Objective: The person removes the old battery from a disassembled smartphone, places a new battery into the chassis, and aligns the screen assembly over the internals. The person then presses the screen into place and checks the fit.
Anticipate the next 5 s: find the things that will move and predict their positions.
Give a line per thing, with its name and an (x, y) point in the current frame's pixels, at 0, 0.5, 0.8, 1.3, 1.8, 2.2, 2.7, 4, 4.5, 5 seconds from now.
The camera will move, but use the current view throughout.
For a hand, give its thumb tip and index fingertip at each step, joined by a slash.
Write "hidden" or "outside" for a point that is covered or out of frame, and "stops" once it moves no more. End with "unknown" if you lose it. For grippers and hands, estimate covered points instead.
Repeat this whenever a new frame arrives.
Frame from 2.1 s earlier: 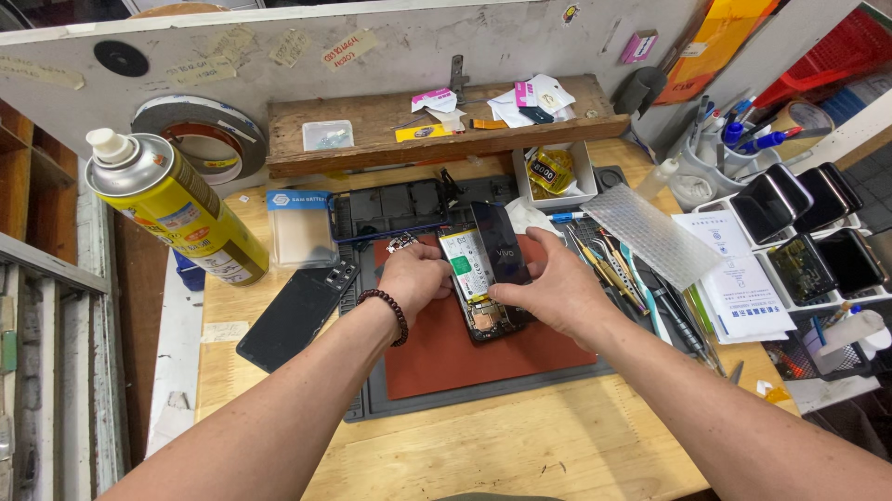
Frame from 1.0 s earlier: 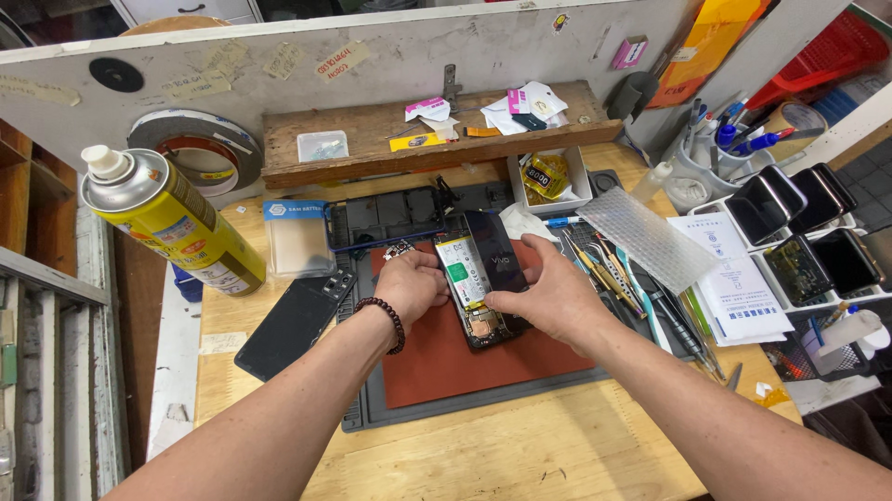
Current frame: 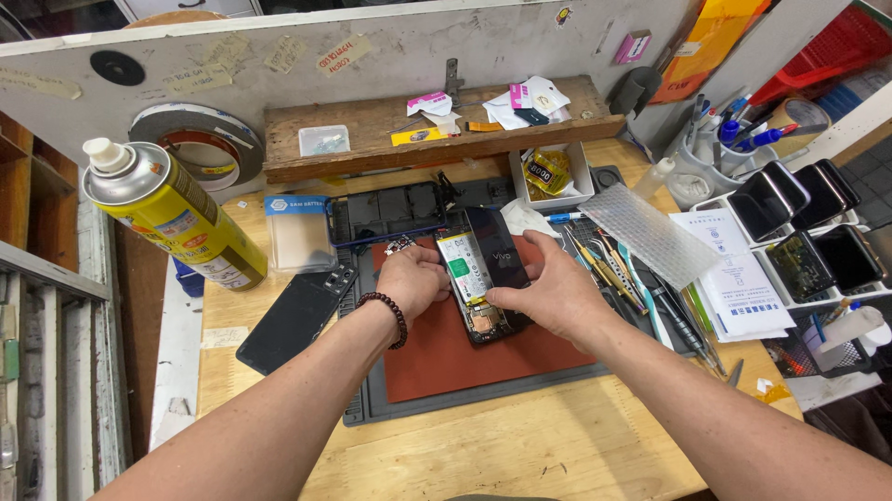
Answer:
black phone screen assembly: (498, 250) (497, 252) (497, 254) (502, 249) (503, 248) (501, 250) (499, 251) (498, 253) (499, 223) (489, 217)
open phone chassis with battery: (472, 285) (472, 286) (471, 288) (474, 285) (476, 285) (474, 286) (474, 287) (469, 288) (477, 270) (470, 266)
left hand: (446, 275)/(444, 261) (444, 276)/(444, 262) (445, 278)/(442, 263) (445, 278)/(443, 262) (447, 277)/(445, 261) (445, 276)/(442, 261) (445, 280)/(443, 264) (442, 281)/(441, 266) (443, 260)/(439, 245) (438, 259)/(432, 239)
right hand: (490, 302)/(530, 232) (490, 303)/(530, 233) (489, 305)/(531, 234) (494, 296)/(533, 232) (495, 294)/(534, 234) (494, 297)/(535, 234) (493, 302)/(534, 237) (489, 304)/(536, 238) (489, 275)/(536, 206) (477, 271)/(531, 200)

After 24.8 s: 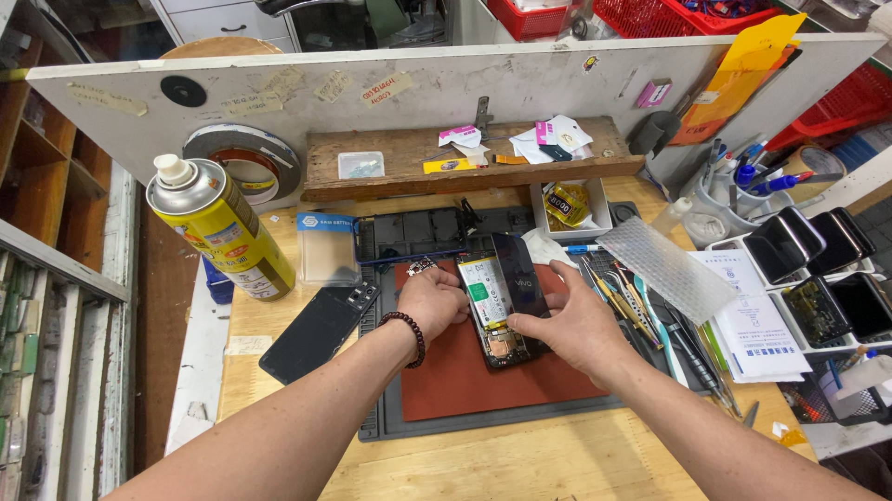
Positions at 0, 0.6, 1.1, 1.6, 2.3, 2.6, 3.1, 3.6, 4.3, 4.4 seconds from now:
black phone screen assembly: (521, 277) (518, 279) (519, 282) (518, 281) (521, 270) (520, 270) (505, 258) (507, 262) (513, 248) (513, 248)
open phone chassis with battery: (493, 308) (491, 307) (491, 310) (492, 310) (500, 299) (499, 301) (484, 293) (486, 293) (480, 279) (480, 278)
left hand: (467, 299)/(461, 285) (464, 298)/(459, 285) (465, 301)/(460, 288) (466, 300)/(461, 288) (491, 273)/(491, 276) (489, 278)/(489, 276) (478, 266)/(497, 266) (467, 237)/(517, 251) (478, 227)/(525, 240) (485, 229)/(525, 243)
right hand: (507, 321)/(558, 262) (509, 324)/(555, 262) (510, 328)/(556, 265) (511, 329)/(557, 265) (512, 309)/(552, 258) (510, 307)/(552, 256) (496, 304)/(536, 246) (494, 305)/(540, 242) (506, 294)/(546, 227) (505, 291)/(546, 228)

